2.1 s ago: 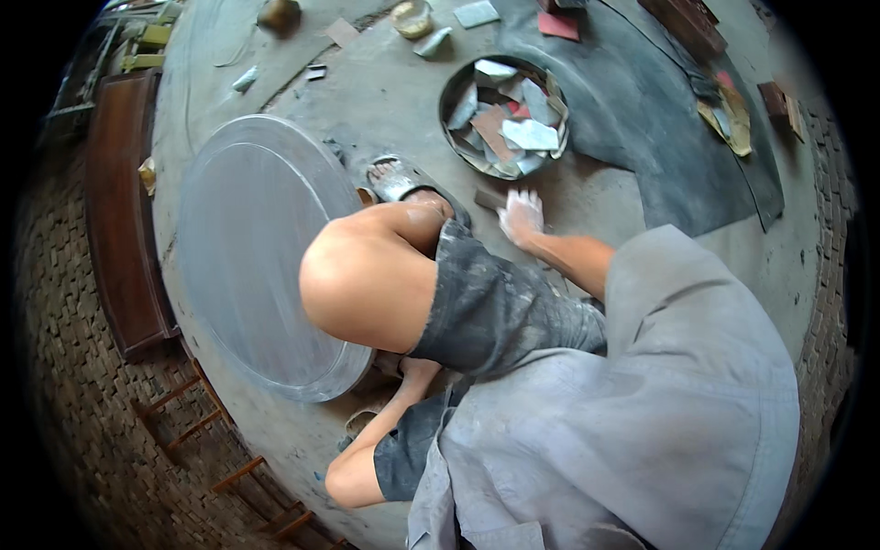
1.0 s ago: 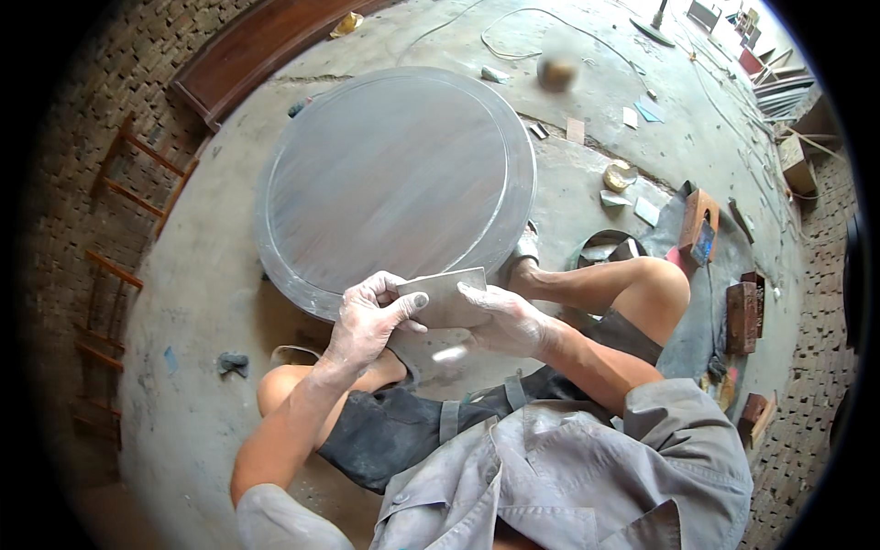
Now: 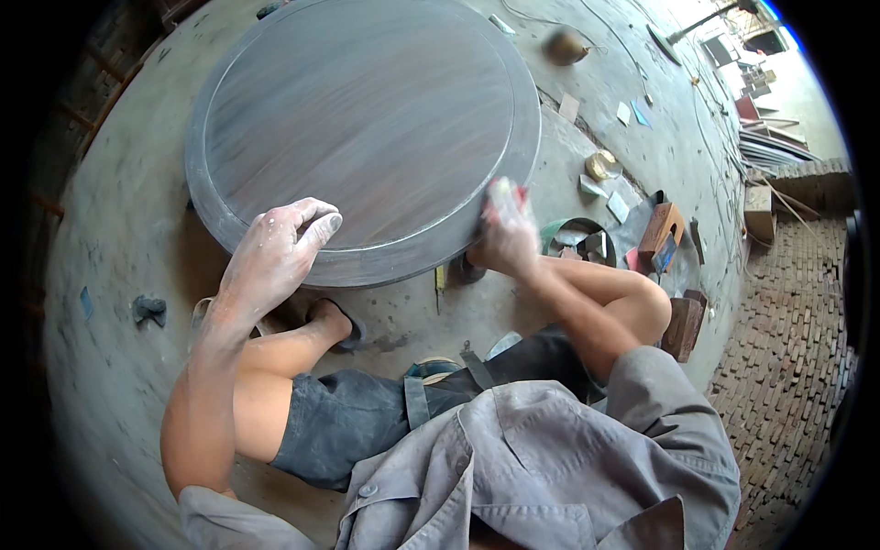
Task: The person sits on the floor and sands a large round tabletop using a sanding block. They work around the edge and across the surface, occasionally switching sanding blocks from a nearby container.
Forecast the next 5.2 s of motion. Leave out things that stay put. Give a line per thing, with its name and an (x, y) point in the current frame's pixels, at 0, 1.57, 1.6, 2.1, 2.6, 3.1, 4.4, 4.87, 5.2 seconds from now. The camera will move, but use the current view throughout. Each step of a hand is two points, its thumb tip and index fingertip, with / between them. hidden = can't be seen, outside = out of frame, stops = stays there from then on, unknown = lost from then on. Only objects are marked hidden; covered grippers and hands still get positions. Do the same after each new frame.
flat red and grey sanding block: (506, 202) (480, 236) (504, 215) (490, 207) (512, 213) (505, 214) (535, 140) (538, 168) (514, 237)
left hand: (337, 221)/(331, 221) (339, 209)/(329, 214) (342, 211)/(332, 215) (337, 215)/(330, 217) (317, 211)/(318, 212) (324, 215)/(324, 215) (328, 179)/(308, 123) (328, 173)/(309, 120) (329, 167)/(310, 115)
right hand: (480, 227)/(486, 195) (474, 264)/(464, 232) (490, 242)/(484, 210) (471, 234)/(471, 204) (502, 222)/(512, 203) (491, 223)/(502, 205) (530, 141)/(527, 127) (528, 168)/(526, 154) (502, 241)/(501, 227)

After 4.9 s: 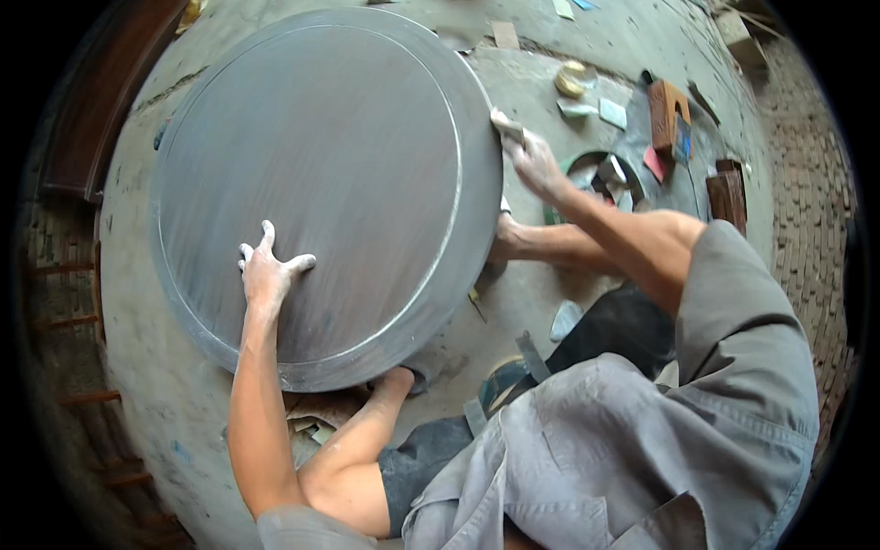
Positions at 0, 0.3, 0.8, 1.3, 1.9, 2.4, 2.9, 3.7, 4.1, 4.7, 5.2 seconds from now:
flat red and grey sanding block: (510, 132) (522, 224) (486, 107) (508, 111) (449, 29) (420, 14) (404, 17) (510, 156) (513, 189) (522, 203) (503, 232)
right hand: (499, 139)/(489, 122) (511, 238)/(503, 219) (483, 90)/(488, 94) (510, 98)/(503, 97) (436, 30)/(437, 40) (406, 23)/(411, 29) (392, 26)/(397, 29) (497, 143)/(496, 148) (499, 184)/(498, 192) (497, 191)/(504, 191) (493, 212)/(493, 216)

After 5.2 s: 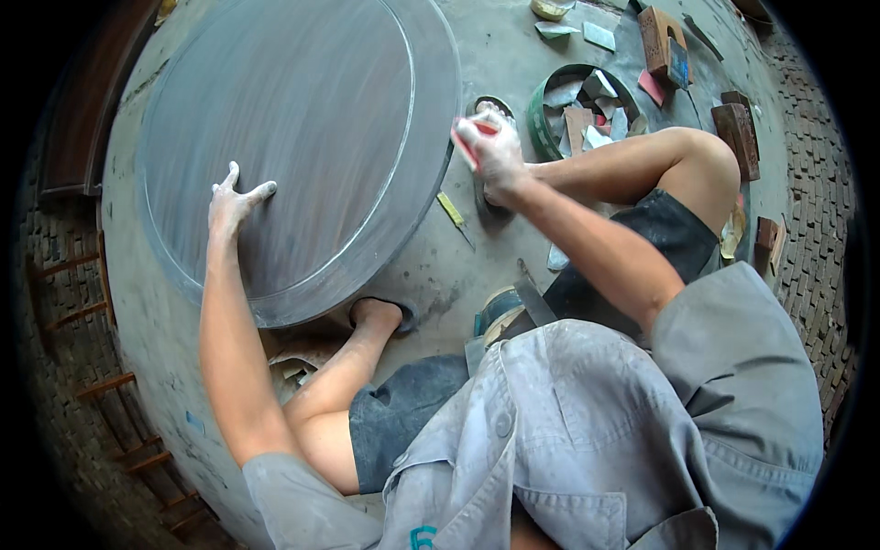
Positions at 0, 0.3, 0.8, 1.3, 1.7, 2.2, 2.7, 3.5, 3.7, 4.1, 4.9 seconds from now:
flat red and grey sanding block: (472, 143) (457, 176) (455, 200) (429, 256) (414, 284) (434, 253) (454, 263) (401, 275) (383, 285) (435, 243) (360, 290)
left hand: (273, 188)/(230, 166) (268, 192)/(225, 171) (273, 189)/(230, 170) (275, 185)/(232, 165) (280, 181)/(235, 161) (327, 223)/(312, 217) (433, 252)/(429, 244) (380, 263)/(387, 267) (357, 279)/(363, 281) (407, 239)/(413, 240) (334, 292)/(342, 291)
right hand: (458, 122)/(459, 128) (450, 154)/(452, 158) (442, 175)/(447, 178) (416, 233)/(423, 236) (400, 263)/(407, 266) (406, 244)/(409, 227) (392, 193)/(367, 189) (381, 84)/(356, 91) (377, 83)/(357, 88) (377, 93)/(352, 104) (397, 80)/(380, 91)

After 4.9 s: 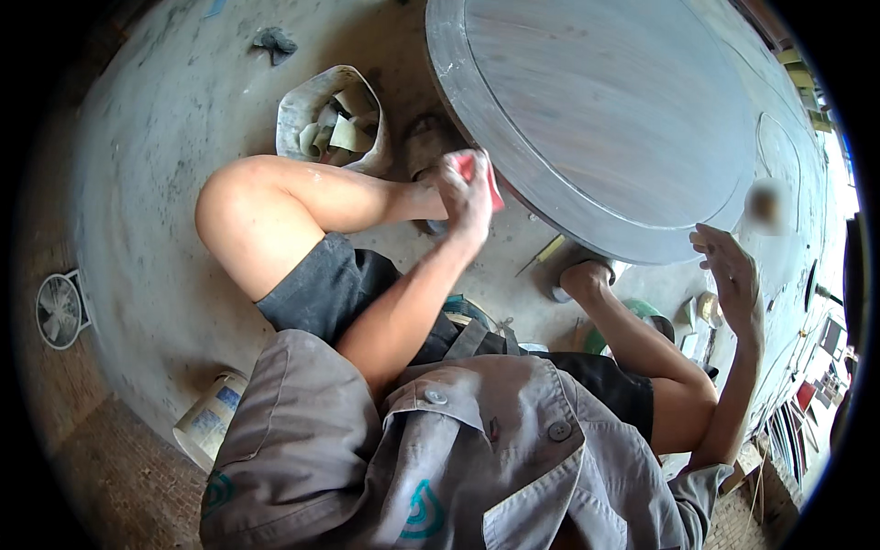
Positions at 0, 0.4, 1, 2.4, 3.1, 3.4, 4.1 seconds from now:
flat red and grey sanding block: (483, 180) (440, 126) (406, 74) (408, 38) (409, 94) (415, 67) (417, 20)
left hand: (479, 153)/(475, 159) (441, 96)/(438, 97) (424, 53)/(421, 55) (430, 21)/(423, 26) (412, 64)/(411, 65) (398, 50)/(389, 45) (426, 20)/(412, 32)
right hand: (713, 248)/(700, 227) (719, 248)/(706, 222) (750, 292)/(748, 267) (718, 256)/(707, 232) (714, 251)/(702, 229) (713, 245)/(700, 223) (713, 263)/(705, 241)

